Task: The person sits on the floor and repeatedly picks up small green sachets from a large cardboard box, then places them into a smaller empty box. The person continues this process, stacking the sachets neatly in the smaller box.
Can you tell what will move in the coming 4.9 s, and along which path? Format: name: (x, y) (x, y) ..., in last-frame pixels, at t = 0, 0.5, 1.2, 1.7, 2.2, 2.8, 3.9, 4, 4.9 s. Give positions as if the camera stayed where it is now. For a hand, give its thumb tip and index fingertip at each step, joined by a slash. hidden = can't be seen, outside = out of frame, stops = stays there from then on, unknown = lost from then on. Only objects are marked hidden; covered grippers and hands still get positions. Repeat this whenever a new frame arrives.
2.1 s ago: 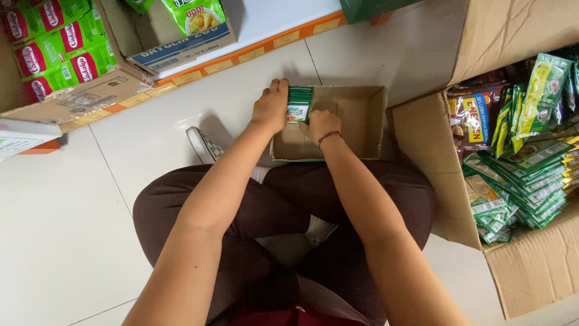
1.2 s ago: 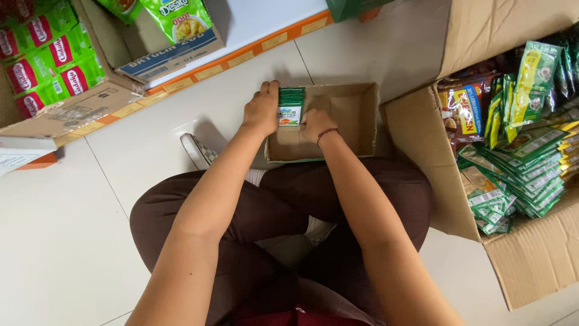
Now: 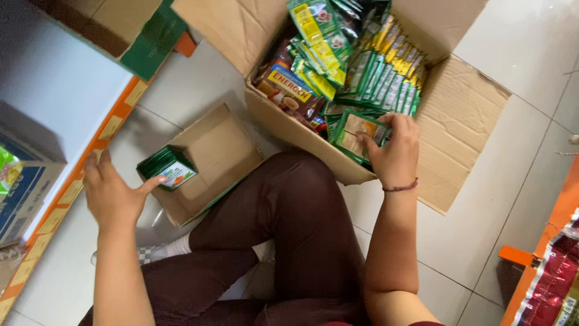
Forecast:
green and white spice sachet: (359, 134) (190, 170) (154, 174) (170, 180) (175, 175) stops
left hand: (164, 178)/(103, 149) (102, 190)/(168, 181) (142, 186)/(142, 172) (143, 191)/(126, 176) (154, 194)/(124, 160) (155, 192)/(135, 163) (164, 191)/(134, 163) (163, 190)/(134, 163) (155, 186)/(108, 159)
right hand: (359, 137)/(380, 124) (198, 196)/(187, 201) (151, 169)/(145, 161) (179, 172)/(175, 168) (185, 167)/(185, 160) (199, 175)/(196, 169) (189, 204)/(191, 184) (189, 204)/(191, 184) (210, 158)/(222, 151)

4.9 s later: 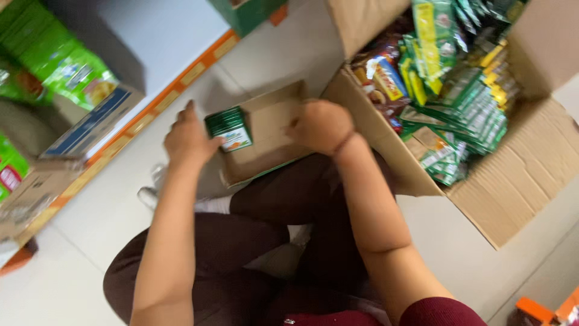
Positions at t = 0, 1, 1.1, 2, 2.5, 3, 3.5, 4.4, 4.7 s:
green and white spice sachet: (425, 145) (495, 130) (514, 105) (210, 135) (228, 143) stops
left hand: (222, 142)/(188, 103) (232, 128)/(204, 99) (224, 122)/(212, 104) (211, 134)/(209, 120) (216, 154)/(192, 113) (218, 157)/(190, 107) (220, 149)/(203, 111) (225, 147)/(206, 117) (233, 148)/(199, 108)
right hand: (285, 130)/(298, 126) (500, 142)/(526, 148) (519, 123)/(542, 131) (219, 125)/(210, 102) (236, 138)/(234, 135) (240, 136)/(241, 129) (242, 133)/(241, 128) (421, 120)/(426, 120) (421, 145)/(456, 147)

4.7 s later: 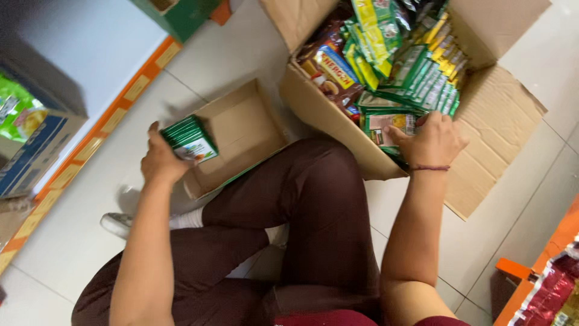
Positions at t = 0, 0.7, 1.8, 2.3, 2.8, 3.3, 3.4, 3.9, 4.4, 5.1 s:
green and white spice sachet: (390, 128) (324, 121) (196, 148) (196, 153) stops
green and white spice sachet: hidden hidden (376, 132) (376, 132) (376, 132) (376, 132) (376, 132) (376, 132) (386, 136) (403, 124)
left hand: (199, 160)/(155, 123) (137, 147)/(156, 150) (183, 164)/(179, 146) (188, 172)/(146, 137) (180, 167)/(154, 143) (178, 164)/(150, 139) (180, 163)/(150, 138) (187, 159)/(153, 136) (189, 160)/(153, 137) (182, 159)/(118, 131)
right hand: (388, 130)/(421, 127) (324, 120)/(321, 112) (208, 143)/(206, 131) (210, 146)/(213, 139) (210, 153)/(215, 141) (212, 169)/(213, 159) (212, 165)/(216, 154) (377, 123)/(392, 122) (393, 144)/(416, 139) (404, 132)/(416, 133)

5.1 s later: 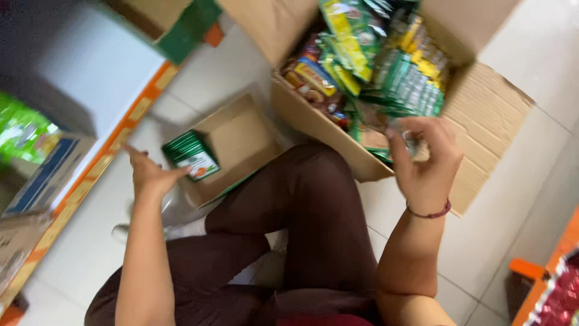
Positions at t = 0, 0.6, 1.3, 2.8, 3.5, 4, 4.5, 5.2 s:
green and white spice sachet: (385, 121) (195, 178) (198, 168) (205, 158) (205, 158) (205, 158) (205, 158) hidden
green and white spice sachet: hidden (378, 131) (378, 131) (378, 131) (376, 126) (387, 121) (197, 150) (222, 142)
left hand: (186, 170)/(127, 147) (187, 171)/(185, 155) (176, 174)/(150, 150) (184, 169)/(170, 159) (197, 164)/(176, 159) (200, 165)/(177, 158) (197, 164)/(180, 157) (189, 164)/(175, 151)
right hand: (386, 129)/(396, 128) (187, 206)/(186, 199) (213, 168)/(220, 158) (205, 149)/(219, 148) (384, 129)/(409, 131) (402, 127)/(415, 120) (216, 156)/(217, 147) (227, 149)/(233, 138)

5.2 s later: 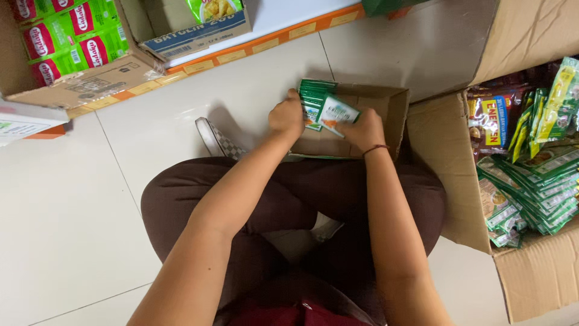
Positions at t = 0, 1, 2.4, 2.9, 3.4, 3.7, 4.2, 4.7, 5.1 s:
green and white spice sachet: (337, 116) (314, 114) (311, 115) (311, 115) (311, 115) (311, 115) hidden hidden hidden
green and white spice sachet: (493, 198) (493, 198) (493, 198) (515, 219) (403, 147) (348, 83) (340, 103) (339, 105) (317, 119)
left hand: (294, 114)/(289, 93) (296, 121)/(289, 94) (314, 120)/(294, 99) (312, 121)/(295, 98) (304, 118)/(286, 92) (302, 117)/(290, 96) (299, 118)/(290, 95) (300, 121)/(289, 94) (300, 123)/(287, 91)
right hand: (340, 126)/(349, 119) (309, 127)/(329, 113) (519, 194)/(535, 216) (516, 215)/(545, 223) (441, 146)/(429, 162) (354, 103)/(351, 94) (347, 101)/(355, 87) (335, 119)/(341, 109) (317, 132)/(336, 124)

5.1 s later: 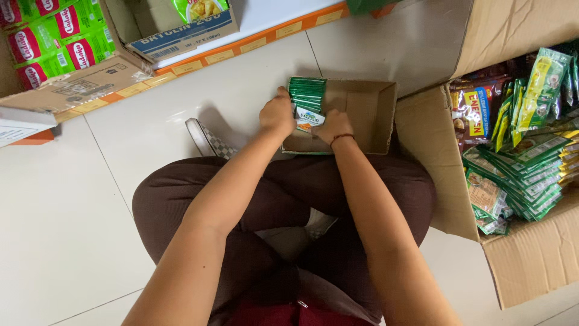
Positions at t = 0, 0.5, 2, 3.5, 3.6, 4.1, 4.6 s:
green and white spice sachet: (484, 193) (484, 193) (484, 193) (369, 79) (355, 73) (323, 104) (312, 114)
right hand: (309, 132)/(328, 123) (306, 120)/(321, 125) (395, 133)/(405, 130) (375, 98)/(388, 97) (354, 92)/(382, 74) (324, 110)/(331, 116) (312, 124)/(326, 118)

